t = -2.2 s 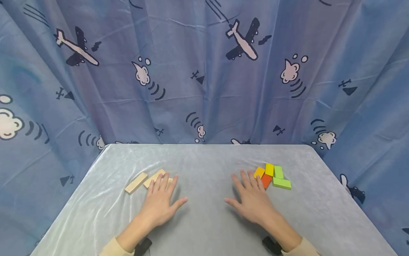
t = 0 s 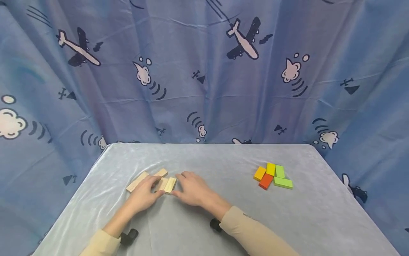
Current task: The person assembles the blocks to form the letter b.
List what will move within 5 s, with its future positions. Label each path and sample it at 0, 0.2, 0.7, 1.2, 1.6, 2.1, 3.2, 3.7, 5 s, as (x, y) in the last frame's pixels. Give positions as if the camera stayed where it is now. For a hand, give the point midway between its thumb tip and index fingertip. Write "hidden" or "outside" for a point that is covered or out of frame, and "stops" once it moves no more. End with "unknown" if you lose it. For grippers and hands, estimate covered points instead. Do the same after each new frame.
pale wooden block with striped grain: (171, 185) (171, 185) (170, 184) (170, 184) (172, 185) (176, 188) (205, 185) (213, 188) (214, 189)
plain wooden block: (164, 185) (164, 185) (163, 184) (162, 185) (163, 185) (164, 186) (165, 186) (165, 187) (186, 191)
left hand: (170, 183) (170, 183) (169, 185) (171, 185) (172, 185) (172, 187) (173, 187) (173, 188) (193, 192)
right hand: (181, 183) (180, 183) (177, 186) (178, 187) (180, 187) (184, 189) (213, 186) (220, 188) (222, 190)

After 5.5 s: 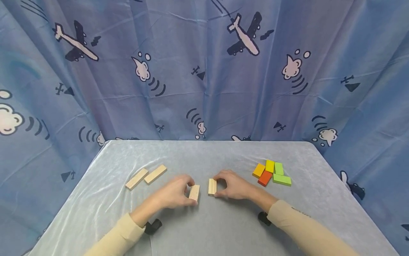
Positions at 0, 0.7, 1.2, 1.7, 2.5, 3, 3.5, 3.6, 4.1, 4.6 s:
plain wooden block: (194, 193) (205, 207) (209, 209) stops
left hand: (202, 194) (213, 208) (218, 211) (214, 210) (214, 211) (215, 212) (210, 207) (207, 204) (185, 182) (171, 170)
right hand: (221, 187) (220, 186) (220, 187) (219, 189) (218, 191) (217, 193) (217, 194) (218, 194) (217, 195) (217, 198)

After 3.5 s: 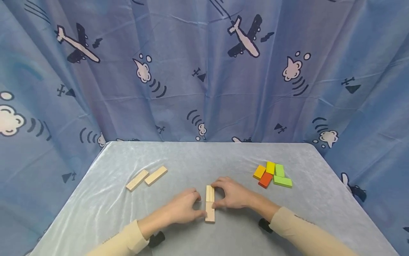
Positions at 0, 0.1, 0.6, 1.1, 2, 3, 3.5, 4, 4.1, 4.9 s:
plain wooden block: (156, 176) (156, 176) (156, 176) (159, 172) (159, 175) (168, 175) (178, 174) (188, 175) (190, 174) (204, 172)
left hand: (210, 208) (207, 206) (185, 184) (171, 172) (169, 175) (178, 176) (188, 176) (198, 176) (200, 175) (213, 173)
right hand: (217, 196) (218, 196) (218, 197) (218, 199) (219, 203) stops

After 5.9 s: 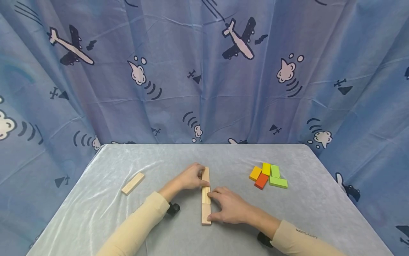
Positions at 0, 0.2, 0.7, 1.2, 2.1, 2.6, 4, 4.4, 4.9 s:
plain wooden block: (133, 183) (133, 183) (133, 183) (133, 183) hidden hidden (137, 182) (136, 183) (145, 179)
left hand: (215, 176) (215, 176) (215, 175) (204, 174) (166, 171) (151, 172) (148, 181) (147, 183) (155, 177)

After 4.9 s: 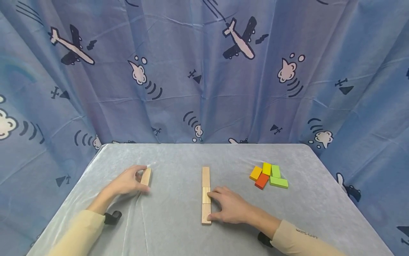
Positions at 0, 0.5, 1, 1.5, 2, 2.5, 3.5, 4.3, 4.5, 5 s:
plain wooden block: (146, 178) (163, 174) (180, 167) (189, 160) (198, 153) (204, 154) (205, 158) stops
left hand: (156, 177) (173, 173) (190, 166) (199, 160) (207, 154) (213, 156) (214, 157) (215, 157) (213, 159) (214, 169)

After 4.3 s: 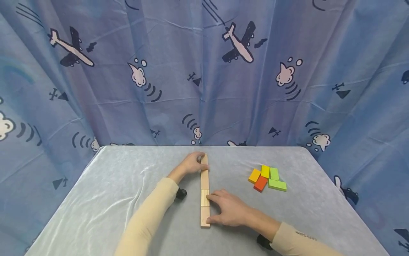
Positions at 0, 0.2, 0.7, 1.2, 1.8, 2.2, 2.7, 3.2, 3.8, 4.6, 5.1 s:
lime green block: (277, 185) (277, 185) (277, 185) (277, 185) (277, 185) (277, 185) (278, 185) (277, 185) (265, 181) (241, 176) (228, 176)
left hand: (213, 160) (212, 162) (212, 172) (213, 177) stops
right hand: (213, 208) (214, 207) (229, 202) (251, 194) (274, 183) (284, 183) (287, 184) (287, 185) (275, 180) (251, 176) (238, 176)

